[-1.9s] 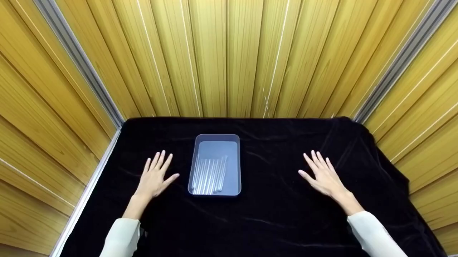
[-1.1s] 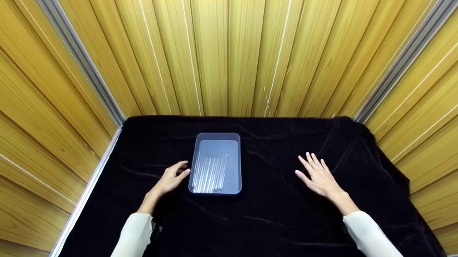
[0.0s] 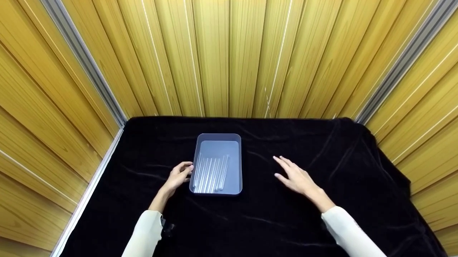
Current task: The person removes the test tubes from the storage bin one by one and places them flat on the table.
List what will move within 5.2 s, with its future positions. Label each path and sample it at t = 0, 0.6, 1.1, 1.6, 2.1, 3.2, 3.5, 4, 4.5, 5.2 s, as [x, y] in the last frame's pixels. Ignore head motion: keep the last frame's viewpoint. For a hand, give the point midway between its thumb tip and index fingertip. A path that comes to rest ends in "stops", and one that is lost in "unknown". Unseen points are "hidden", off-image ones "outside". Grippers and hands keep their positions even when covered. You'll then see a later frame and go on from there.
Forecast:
clear glass test tube: [225, 172] [225, 172] [225, 172] [225, 172] [225, 172] [226, 173] [225, 173] [227, 171] [230, 166] [242, 158]
left hand: [196, 168] [197, 170] [197, 169] [198, 170] [197, 171] [195, 180] stops
right hand: [278, 168] [264, 164] [247, 155] [233, 165] [229, 172] [229, 177] [229, 178] [231, 172] [234, 164] [247, 157]

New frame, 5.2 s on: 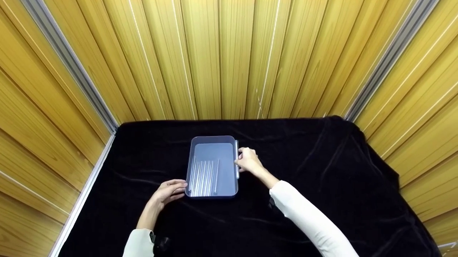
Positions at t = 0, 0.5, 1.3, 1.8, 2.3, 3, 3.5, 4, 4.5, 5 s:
clear glass test tube: [237, 159] [248, 158] [265, 163] [272, 167] stops
right hand: [241, 158] [253, 157] [270, 162] [276, 167] [277, 168] [271, 160] [245, 158] [227, 166] [224, 180] [223, 183]

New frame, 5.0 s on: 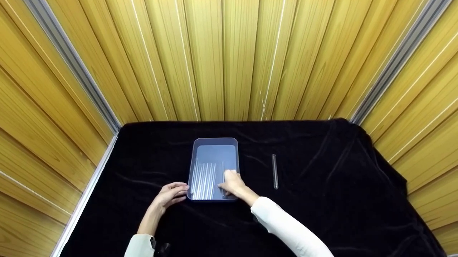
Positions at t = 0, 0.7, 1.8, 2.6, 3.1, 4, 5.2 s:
clear glass test tube: [223, 180] [223, 179] [238, 163] [257, 158] [270, 158] [280, 170] [278, 172]
right hand: [226, 186] [227, 186] [243, 165] [261, 160] [276, 160] [286, 171] [284, 174]

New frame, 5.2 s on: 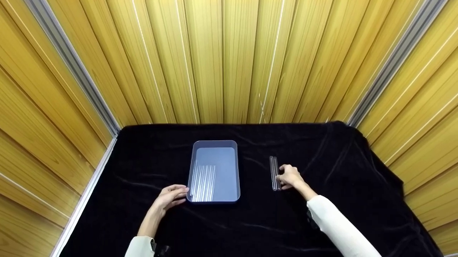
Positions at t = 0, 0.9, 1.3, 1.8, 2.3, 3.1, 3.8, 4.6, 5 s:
clear glass test tube: [213, 183] [213, 183] [213, 183] [213, 183] [213, 183] [217, 182] [221, 181] [234, 164] [247, 155]
right hand: [283, 176] [261, 164] [240, 166] [222, 179] [219, 189] [221, 190] [226, 187] [238, 167] [250, 157]

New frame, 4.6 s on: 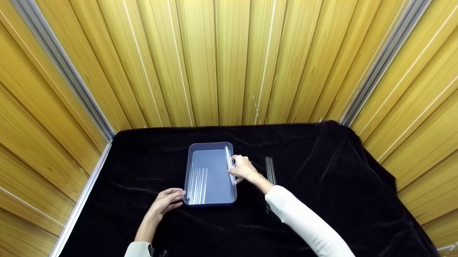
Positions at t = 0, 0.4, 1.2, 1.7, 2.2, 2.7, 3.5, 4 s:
clear glass test tube: [230, 166] [243, 156] [268, 150] [275, 157] [278, 170] stops
right hand: [234, 168] [246, 159] [271, 153] [280, 160] [282, 172] [282, 176] [281, 175] [273, 167]

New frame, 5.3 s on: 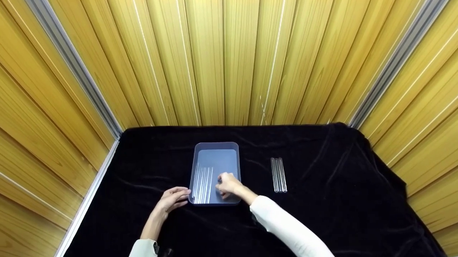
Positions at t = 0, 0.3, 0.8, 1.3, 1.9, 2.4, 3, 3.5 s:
clear glass test tube: [210, 185] [210, 185] [210, 185] [212, 185] [217, 185] [220, 181] [234, 158] [256, 151]
right hand: [221, 185] [218, 189] [216, 192] [215, 193] [220, 191] [225, 185] [238, 160] [259, 154]

